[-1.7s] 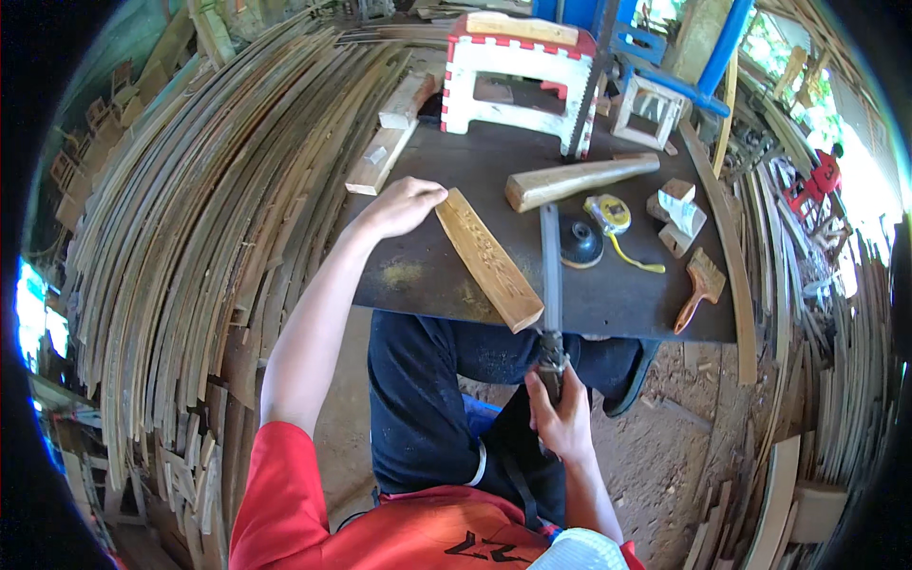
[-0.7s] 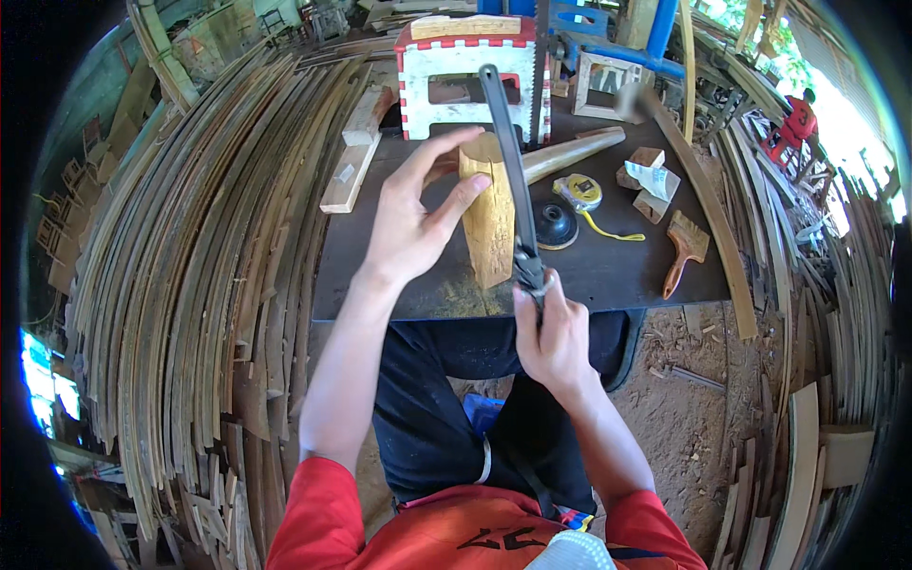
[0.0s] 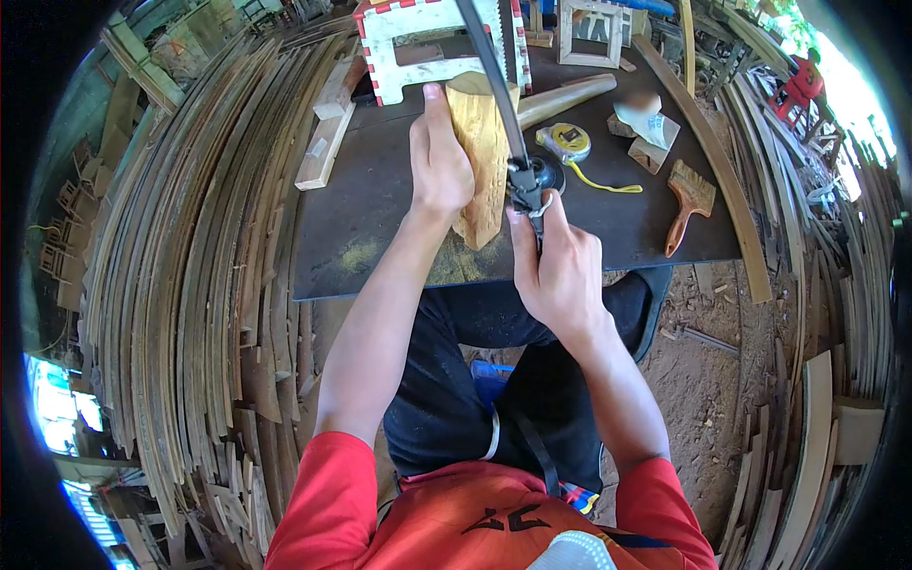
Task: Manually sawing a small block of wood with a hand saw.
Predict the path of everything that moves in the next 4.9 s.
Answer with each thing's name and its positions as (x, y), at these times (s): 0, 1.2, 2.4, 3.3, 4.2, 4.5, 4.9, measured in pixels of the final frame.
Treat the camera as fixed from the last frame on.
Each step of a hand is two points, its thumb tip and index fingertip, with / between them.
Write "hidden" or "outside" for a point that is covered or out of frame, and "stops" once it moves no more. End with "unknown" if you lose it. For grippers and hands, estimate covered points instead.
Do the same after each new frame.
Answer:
yellowish tapered wood block: (483, 160) (458, 148) (488, 151) (492, 152) (498, 156) (482, 152) (441, 141)
black-handled hand saw: (514, 142) (494, 188) (521, 147) (527, 114) (536, 118) (503, 95) (473, 182)
left hand: (423, 87)/(480, 101) (395, 78)/(452, 85) (440, 65)/(483, 94) (446, 72)/(490, 107) (469, 66)/(503, 108) (431, 66)/(467, 92) (374, 87)/(425, 88)
right hand: (510, 217)/(531, 204) (496, 245)/(509, 244) (514, 212)/(522, 216) (512, 187)/(525, 183) (524, 186)/(542, 189) (505, 164)/(530, 181) (484, 252)/(504, 244)

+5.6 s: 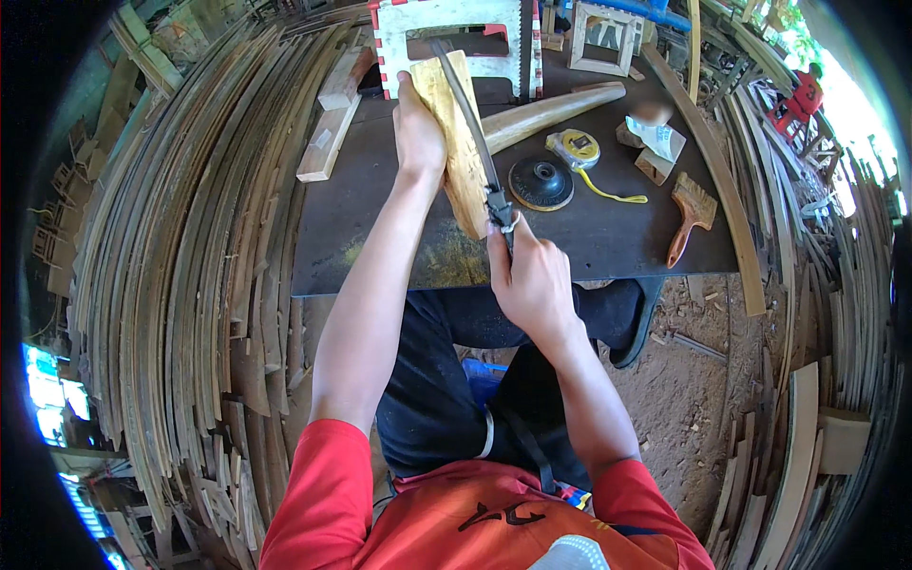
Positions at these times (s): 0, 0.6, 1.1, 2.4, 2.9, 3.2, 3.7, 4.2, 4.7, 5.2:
yellowish tapered wood block: (457, 144) (466, 144) (481, 142) (419, 170) (435, 227) (466, 218) (467, 232) (465, 223) (440, 211) (440, 236)
black-handled hand saw: (487, 168) (500, 190) (522, 189) (634, 230) (623, 266) (630, 254) (595, 235) (604, 243) (609, 240) (550, 247)
left hand: (397, 78)/(450, 79) (402, 73)/(454, 75) (430, 61)/(477, 72) (358, 132)/(354, 119) (390, 264)/(370, 228) (412, 239)/(408, 198) (411, 244)/(409, 205) (414, 249)/(406, 212) (419, 260)/(391, 239) (457, 295)/(434, 266)
right hand: (491, 232)/(509, 233) (503, 262)/(520, 266) (524, 262)/(540, 269) (616, 292)/(611, 296) (615, 324)/(612, 321) (643, 311)/(651, 296) (620, 281)/(631, 270) (625, 289)/(636, 279) (619, 297)/(628, 295) (563, 316)/(574, 320)

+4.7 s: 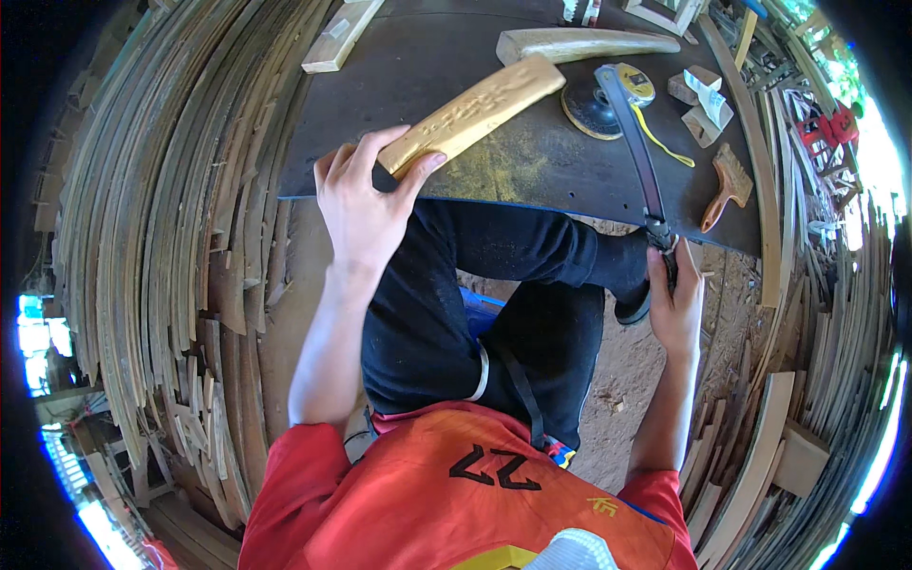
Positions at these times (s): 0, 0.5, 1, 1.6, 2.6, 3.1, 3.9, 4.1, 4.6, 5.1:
yellowish tapered wood block: (472, 115) (472, 141) (476, 145) (480, 158) (477, 165) (469, 162) (467, 159) (461, 156) (466, 131) (463, 137)
black-handled hand saw: (650, 188) (589, 179) (578, 187) (579, 197) (549, 208) (539, 203) (539, 238) (517, 197) (576, 180) (544, 176)
left hand: (437, 168)/(408, 139) (482, 212)/(458, 175) (436, 25)/(424, 28) (434, 47)/(423, 56) (438, 46)/(432, 57) (442, 40)/(439, 49) (450, 36)/(447, 41) (446, 39)/(444, 47) (447, 31)/(437, 36) (450, 30)/(440, 34)
right hand: (651, 251)/(658, 251) (592, 258)/(602, 265) (628, 252)/(639, 240) (628, 255)/(648, 241) (576, 287)/(597, 279) (568, 283)/(591, 272) (559, 325)/(580, 316) (543, 286)/(564, 277) (588, 260)/(603, 261) (568, 251)/(589, 246)

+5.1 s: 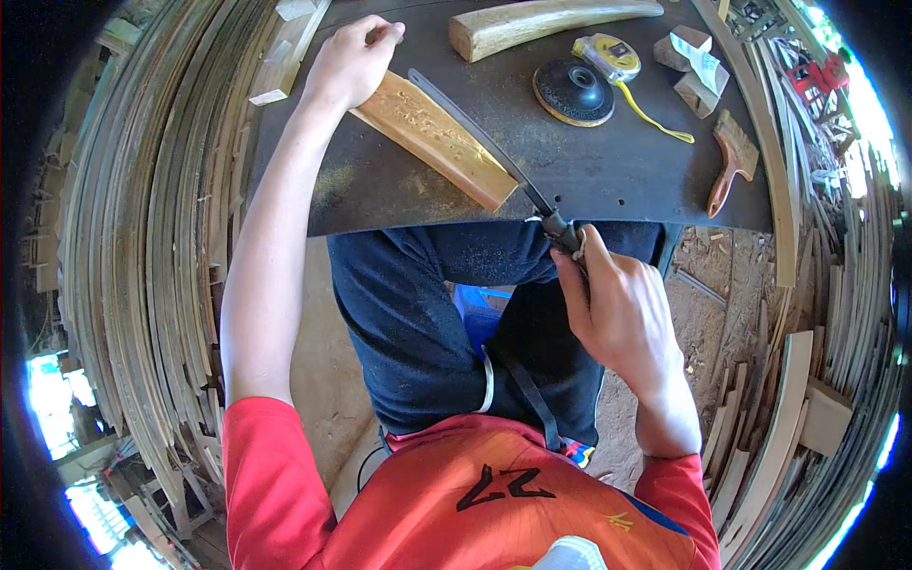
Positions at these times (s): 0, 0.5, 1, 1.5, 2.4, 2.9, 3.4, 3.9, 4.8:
yellowish tapered wood block: (433, 140) (429, 146) (424, 148) (424, 149) (418, 145) (440, 141) (427, 139) (400, 134) (397, 132)
black-handled hand saw: (522, 181) (512, 210) (505, 235) (513, 244) (523, 253) (547, 248) (639, 241) (632, 206) (626, 205)
left hand: (397, 28)/(389, 33) (407, 28)/(394, 36) (416, 32)/(393, 40) (419, 33)/(396, 37) (475, 253)/(397, 170) (504, 236)/(451, 132) (487, 209)/(441, 152) (362, 198)/(322, 144) (451, 255)/(464, 199)
right hand: (559, 264)/(582, 254) (544, 302)/(565, 290) (534, 326)/(554, 311) (546, 336)/(565, 331) (520, 328)/(533, 325) (529, 324)/(538, 311) (590, 321)/(595, 328) (624, 280)/(623, 282) (629, 284)/(637, 276)

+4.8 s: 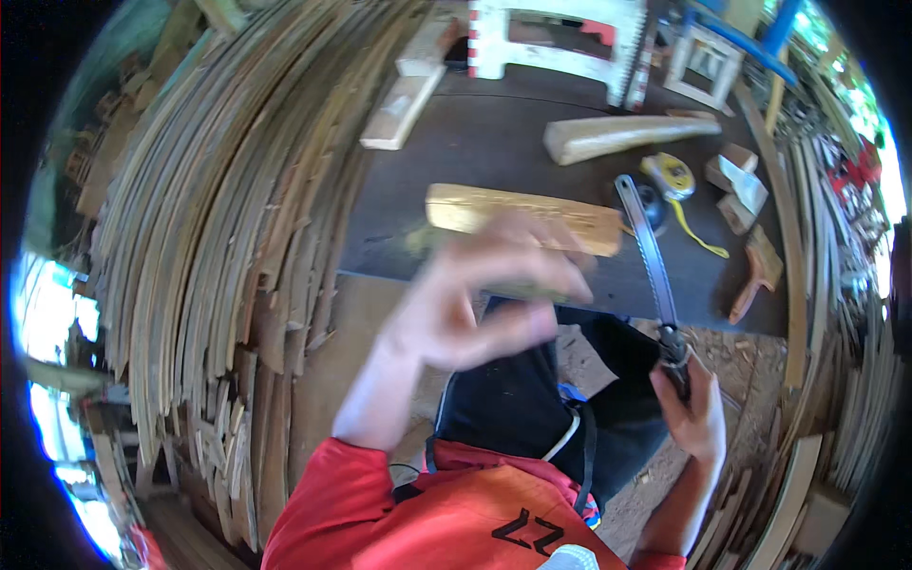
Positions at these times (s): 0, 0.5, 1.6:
yellowish tapered wood block: (523, 218) (523, 218) (593, 248)
black-handled hand saw: (664, 306) (636, 285) (586, 266)
left hand: (545, 323)/(560, 285) (543, 549)/(550, 539) (530, 268)/(505, 232)
right hand: (656, 372)/(664, 366) (653, 348)/(669, 339) (588, 340)/(606, 330)

